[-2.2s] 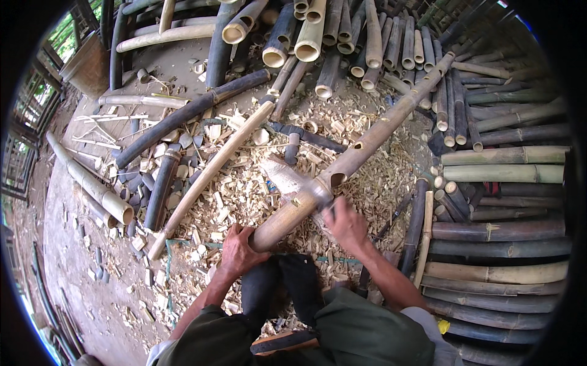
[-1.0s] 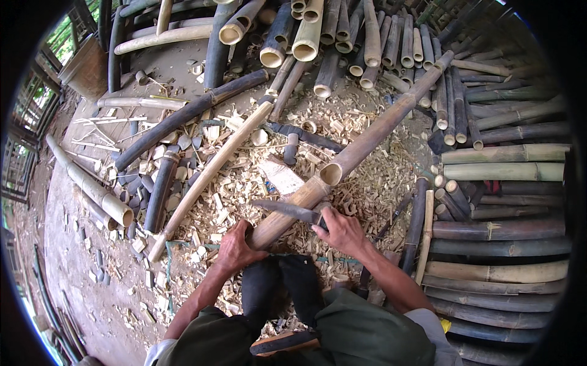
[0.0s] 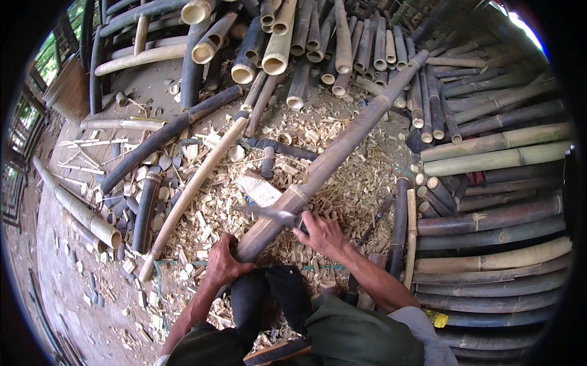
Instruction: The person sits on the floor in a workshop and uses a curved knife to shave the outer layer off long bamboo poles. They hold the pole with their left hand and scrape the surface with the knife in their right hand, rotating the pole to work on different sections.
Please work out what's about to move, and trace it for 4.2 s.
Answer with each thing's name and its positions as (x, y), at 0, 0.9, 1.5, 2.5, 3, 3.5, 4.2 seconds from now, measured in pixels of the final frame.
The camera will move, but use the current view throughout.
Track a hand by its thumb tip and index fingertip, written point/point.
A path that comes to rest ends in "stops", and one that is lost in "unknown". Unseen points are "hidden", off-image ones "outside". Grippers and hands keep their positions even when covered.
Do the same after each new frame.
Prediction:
curved knife with dark wrapped handle: (284, 218) (279, 226) (302, 191) (353, 165) (343, 163) (344, 166) (355, 169)
right hand: (296, 228)/(307, 220) (292, 242)/(304, 229) (309, 217)/(322, 214) (345, 186)/(347, 186) (339, 182)/(345, 179) (336, 190)/(345, 183) (355, 172)/(351, 180)

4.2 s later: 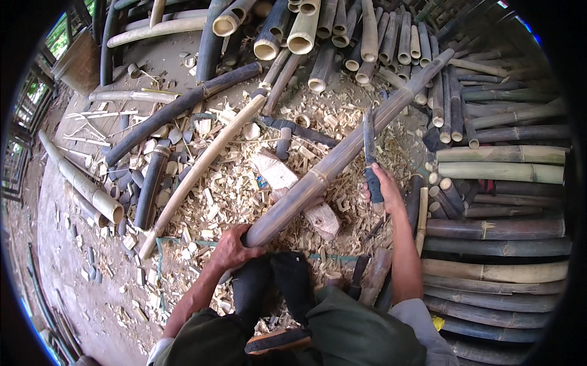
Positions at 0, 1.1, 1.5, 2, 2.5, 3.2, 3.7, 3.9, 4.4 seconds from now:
brown bamboo pole with notched holes: (338, 159) (332, 161) (335, 162) (342, 163) (334, 165) (268, 201) (267, 227) (266, 224) (253, 223)
curved knife with dark wrapped handle: (371, 160) (356, 160) (380, 222) (366, 206) stops
left hand: (261, 252)/(251, 229) (258, 252)/(245, 224) (255, 235)/(248, 213) (263, 239)/(249, 209) (265, 245)/(253, 223) (174, 314)/(161, 298) (239, 251)/(221, 222) (264, 244)/(244, 214) (223, 262)/(215, 232)
right hand: (370, 163)/(365, 171) (349, 183)/(353, 182) (369, 221)/(380, 219) (312, 226)/(333, 211) (309, 220)/(326, 210) (321, 226)/(341, 207) (333, 276)/(348, 257) (333, 267)/(348, 248) (318, 231)/(333, 215)

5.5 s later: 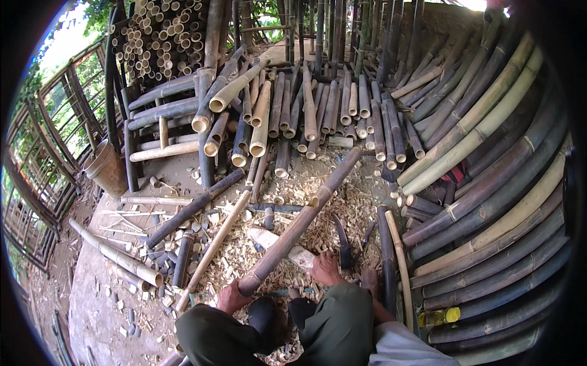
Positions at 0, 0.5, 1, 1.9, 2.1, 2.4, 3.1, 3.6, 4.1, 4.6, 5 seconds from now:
brown bamboo pole with notched holes: (268, 263) (278, 255) (286, 242) stops
dark gray-green bamboo pole: (283, 156) (283, 156) (283, 156) (283, 156) (283, 153) (288, 143) (289, 129) (293, 110) (301, 114) (270, 157) (265, 177)
left hand: (252, 298)/(239, 282) (264, 289)/(247, 266) (281, 224)/(273, 225) (279, 233)/(273, 232) (281, 232)/(276, 231) (283, 233)/(277, 230) (281, 233)/(276, 230) (281, 233)/(276, 230) (279, 232)/(274, 228) (256, 181)/(275, 189) (271, 229)/(260, 224)
right hand: (309, 270)/(317, 260) (314, 268)/(323, 259) (313, 279)/(323, 268) (280, 168)/(287, 173) (280, 169)/(285, 172) (286, 168)/(301, 166) (291, 165)/(308, 165) (321, 127)/(314, 136) (352, 137)/(325, 150) (255, 269)/(242, 265) (289, 180)/(282, 190)

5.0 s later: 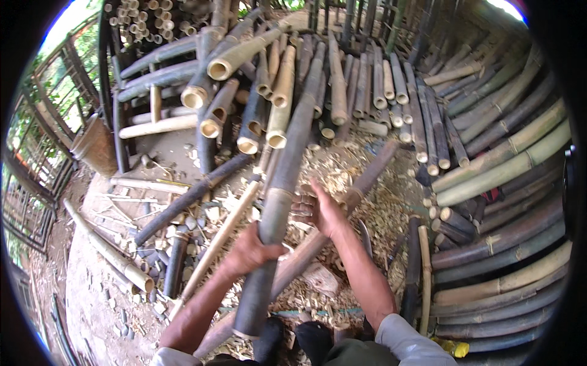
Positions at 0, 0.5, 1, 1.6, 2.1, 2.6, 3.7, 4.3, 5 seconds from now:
brown bamboo pole with notched holes: (295, 264) (295, 264) (295, 264) (295, 264) (295, 264) (295, 264) (283, 278) (232, 339) (201, 349)
dark gray-green bamboo pole: (283, 183) (311, 153) (344, 74) (235, 253) (264, 249) (271, 249) (264, 238) (229, 282) (229, 282)
left hand: (285, 251)/(270, 235) (313, 278)/(287, 249) (245, 220)/(189, 160) (112, 270)/(108, 254) (224, 311)/(207, 287) (242, 296)/(228, 275) (263, 309)/(236, 273) (209, 363)/(207, 353) outside
right hand: (312, 180)/(300, 188) (296, 187)/(305, 172) (348, 198)/(377, 152) (343, 257)/(337, 227) (352, 213)/(361, 187) (317, 304)/(321, 295) (360, 329)/(370, 322) (383, 336)/(392, 327) (352, 334)/(359, 313)

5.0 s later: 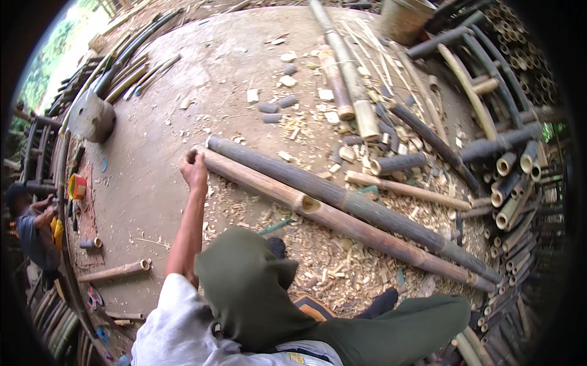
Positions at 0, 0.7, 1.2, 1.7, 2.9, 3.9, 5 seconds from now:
brown bamboo pole with notched holes: (339, 221) (312, 201) (295, 196) (295, 195) (303, 206) (339, 220) (351, 226)
dark gray-green bamboo pole: (344, 199) (344, 199) (328, 190) (308, 184) (308, 184) (342, 200) (350, 205)
curved knife with wooden handle and black band: hidden (368, 210) (345, 213) (316, 199) (346, 222) (323, 222) (339, 230)
left hand: (200, 152)/(196, 150) (214, 143)/(214, 143) (217, 138)/(218, 141) (217, 146)/(208, 145) (200, 155)/(199, 152) (290, 216)/(311, 173) (292, 204)/(307, 175)
right hand: (457, 332)/(454, 327) (363, 229)/(369, 226) (344, 230)/(349, 230) (322, 213)/(325, 208) (337, 229)/(341, 236) (316, 237)/(321, 235) (331, 241)/(340, 236)

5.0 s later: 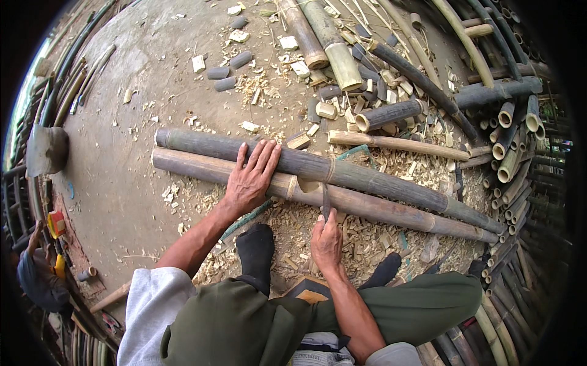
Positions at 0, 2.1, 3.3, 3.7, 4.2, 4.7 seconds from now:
brown bamboo pole with notched holes: (339, 199) (432, 223) (449, 226) stops
dark gray-green bamboo pole: (335, 172) (452, 206) (461, 211) stops
curved knife with wooden handle and black band: (327, 207) (479, 267) (466, 242) (463, 237) (464, 237) (470, 238)
left hand: (267, 182)/(277, 146) (427, 220)/(445, 185) (434, 232)/(460, 202) stops
right hand: (319, 218)/(329, 209) (487, 262)/(483, 252) (466, 244)/(463, 246) (463, 238)/(461, 243) (463, 241)/(462, 244) (469, 240)/(468, 242)

